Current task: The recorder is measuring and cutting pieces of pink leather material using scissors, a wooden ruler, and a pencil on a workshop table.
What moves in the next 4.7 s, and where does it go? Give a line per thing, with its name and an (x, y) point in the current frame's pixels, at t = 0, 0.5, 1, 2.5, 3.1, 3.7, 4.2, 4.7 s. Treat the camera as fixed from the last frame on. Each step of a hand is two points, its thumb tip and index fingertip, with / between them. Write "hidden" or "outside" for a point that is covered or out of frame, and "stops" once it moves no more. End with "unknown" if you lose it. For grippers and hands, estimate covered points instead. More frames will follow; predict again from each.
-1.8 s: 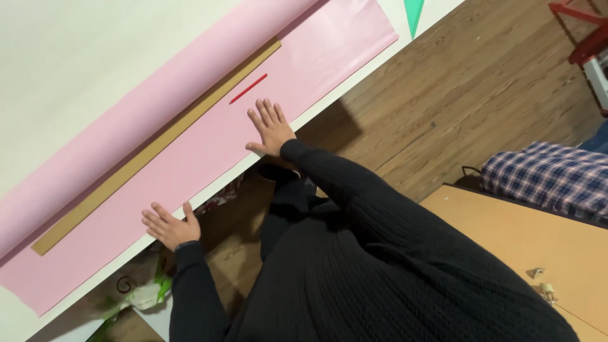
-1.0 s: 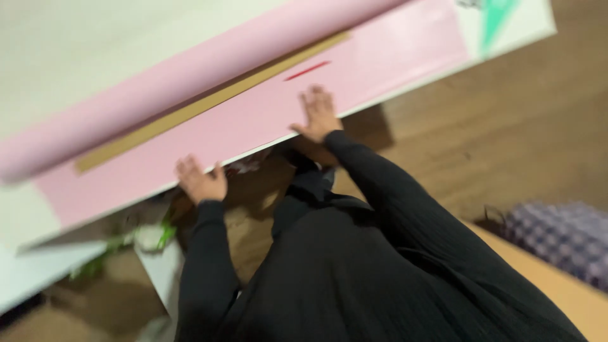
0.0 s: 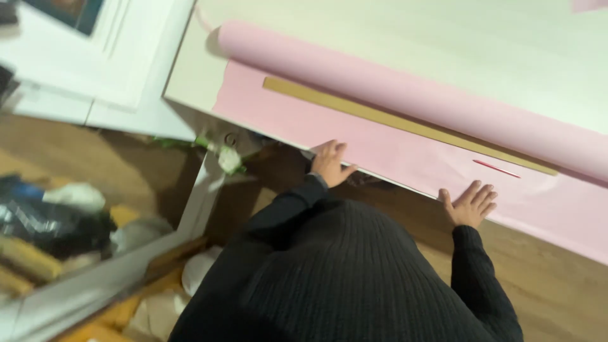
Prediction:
long wooden ruler: (410, 126) (410, 126) (410, 126) (344, 123) (355, 123) (324, 177) (370, 225) (405, 277)
red pencil: (497, 168) (497, 168) (497, 168) (418, 174) (452, 231) (341, 212) (370, 252) (402, 288)
roll of pink leather: (423, 99) (329, 9) outside outside stops
left hand: (356, 166)/(344, 143) (327, 107)/(339, 76) (352, 50)/outside (282, 109)/(285, 95) (289, 98)/(295, 94) (312, 114)/(319, 120) (393, 158)/(409, 153) (434, 191)/(453, 179)
right hand: (442, 192)/(480, 181) (327, 157)/(360, 146) (313, 158)/(345, 142) (422, 176)/(423, 175) (440, 216)/(431, 223) (340, 207)/(344, 201) (371, 247)/(360, 249) (411, 296)/(401, 291)

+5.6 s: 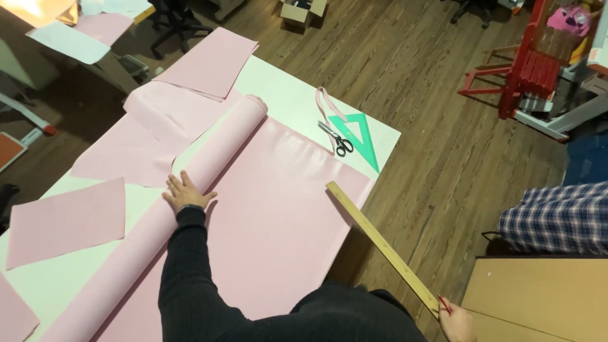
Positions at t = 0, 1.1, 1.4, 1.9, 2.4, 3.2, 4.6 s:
long wooden ruler: (432, 304) (445, 289) (456, 293) (449, 290) (436, 244) (404, 223) (387, 213)
red pencil: (446, 305) (462, 298) (474, 310) (466, 303) (446, 252) (411, 226) (400, 222)
roll of pink leather: (143, 245) (118, 263) (169, 218) stops
left hand: (217, 195)/(180, 172) (213, 192)/(186, 171) (299, 235)/(284, 215) (351, 236)/(349, 215) (357, 221)/(357, 199) (353, 209)/(348, 188) (360, 212)/(361, 205)
right hand: (442, 300)/(444, 303) (458, 291)/(458, 300) (472, 303)/(467, 316) (464, 293)/(462, 301) (448, 242)/(446, 255) (414, 216)/(416, 227) (397, 209)/(405, 221)

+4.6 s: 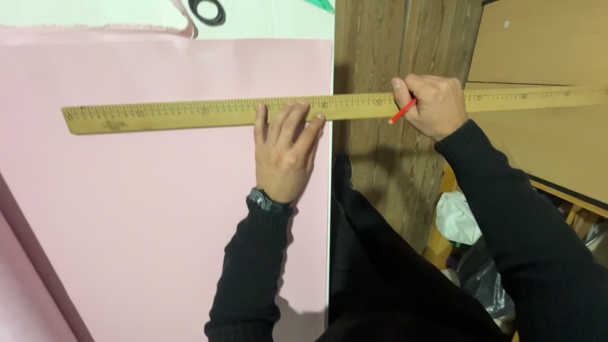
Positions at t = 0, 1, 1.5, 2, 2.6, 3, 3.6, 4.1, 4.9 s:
long wooden ruler: (378, 105) (387, 102) (377, 108) (335, 126) (326, 108) (316, 103) (315, 100) (313, 99) (323, 109)
red pencil: (405, 109) (413, 109) (448, 87) outside outside outside (89, 39) (81, 41) outside
left hand: (320, 131)/(318, 114) (330, 132)/(327, 114) (322, 136)/(317, 115) (313, 158)/(315, 149) (307, 145)/(307, 144) (309, 146)/(310, 137) (311, 142)/(310, 139) (311, 139)/(314, 127) (318, 151)/(314, 141)
right hand: (395, 80)/(413, 101) (406, 78)/(420, 100) (446, 57)/(450, 67) outside outside outside (71, 44)/(67, 36) (61, 45)/(67, 45) outside

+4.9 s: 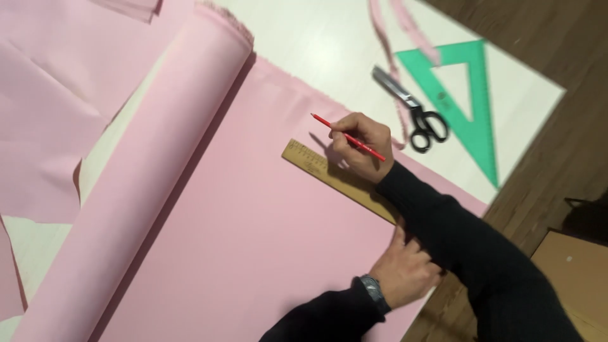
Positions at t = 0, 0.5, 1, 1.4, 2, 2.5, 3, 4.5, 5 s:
long wooden ruler: (448, 245) (480, 289) (492, 291) (482, 276) (474, 276) (474, 272) (472, 294) (451, 275) (497, 287)
red pencil: (348, 137) (554, 304) (538, 298) (524, 276) (513, 272) (512, 266) (435, 206) (336, 201) (510, 223)
left hand: (436, 276)/(432, 267) (444, 290)/(445, 273) (444, 291)/(445, 275) (432, 284)/(436, 266) (426, 279)/(423, 265) (418, 273)/(424, 262) (425, 290)/(423, 285) (430, 297)/(429, 287) (439, 282)/(442, 275)
right hand: (336, 134)/(336, 129) (526, 288)/(525, 281) (506, 284)/(523, 308) (493, 268)/(514, 291) (483, 267)/(506, 289) (483, 265)/(504, 283) (426, 206)/(425, 192) (326, 196)/(331, 195) (517, 215)/(496, 207)

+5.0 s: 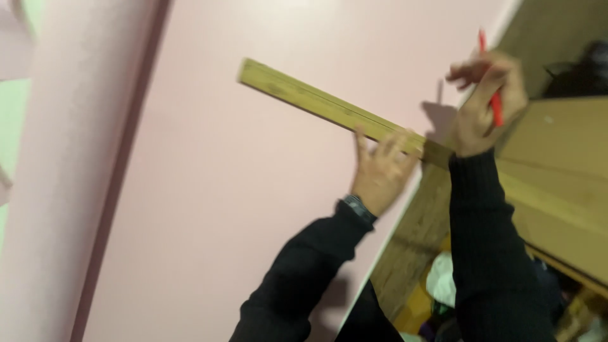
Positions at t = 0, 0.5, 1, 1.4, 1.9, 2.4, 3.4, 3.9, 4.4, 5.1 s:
long wooden ruler: (467, 165) (456, 158) (456, 158) (457, 155) (465, 159) (469, 158) (431, 138) (429, 135) (439, 153) (450, 209)
red pencil: (490, 78) (471, 157) (468, 157) (465, 154) (471, 158) (501, 143) (323, 61) (320, 57) (371, 50) (490, 223)
left hand: (404, 169)/(408, 161) (401, 158)/(396, 136) (397, 153)/(397, 134) (400, 142)/(360, 109) (405, 149)/(346, 117) (409, 149)/(348, 116) (397, 134)/(367, 104) (397, 135)/(366, 109) (393, 151)/(362, 114) (403, 184)/(356, 152)
right hand: (500, 63)/(476, 59) (458, 145)/(463, 157) (452, 146)/(459, 159) (448, 142)/(456, 154) (456, 147)/(462, 158) (489, 139)/(483, 141) (311, 59)/(313, 59) (307, 57)/(310, 57) (361, 45)/(362, 41) (460, 229)/(480, 213)

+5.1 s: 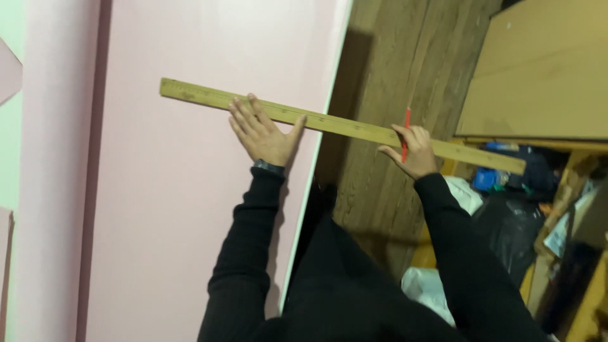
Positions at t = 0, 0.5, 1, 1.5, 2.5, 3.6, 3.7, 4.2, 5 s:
long wooden ruler: (359, 130) (375, 140) (376, 132) (374, 128) (344, 110) (368, 113) (375, 113) (394, 137) (404, 154)
red pencil: (407, 134) (424, 145) (431, 126) (362, 77) (220, 77) (374, 70) (413, 95) (441, 144) (461, 151)
left hand: (303, 116)/(246, 96) (307, 137)/(268, 111) (302, 144)/(267, 118) (308, 138)/(274, 113) (300, 129)/(276, 111) (309, 126)/(280, 99) (314, 122)/(285, 96) (329, 139)/(302, 114) (321, 169)/(278, 160)
right hand: (381, 149)/(396, 128) (401, 157)/(412, 137) (405, 141)/(419, 119) (361, 74)/(356, 61) (207, 78)/(206, 75) (362, 60)/(357, 65) (397, 90)/(400, 88) (421, 145)/(430, 138) (439, 163)/(450, 142)

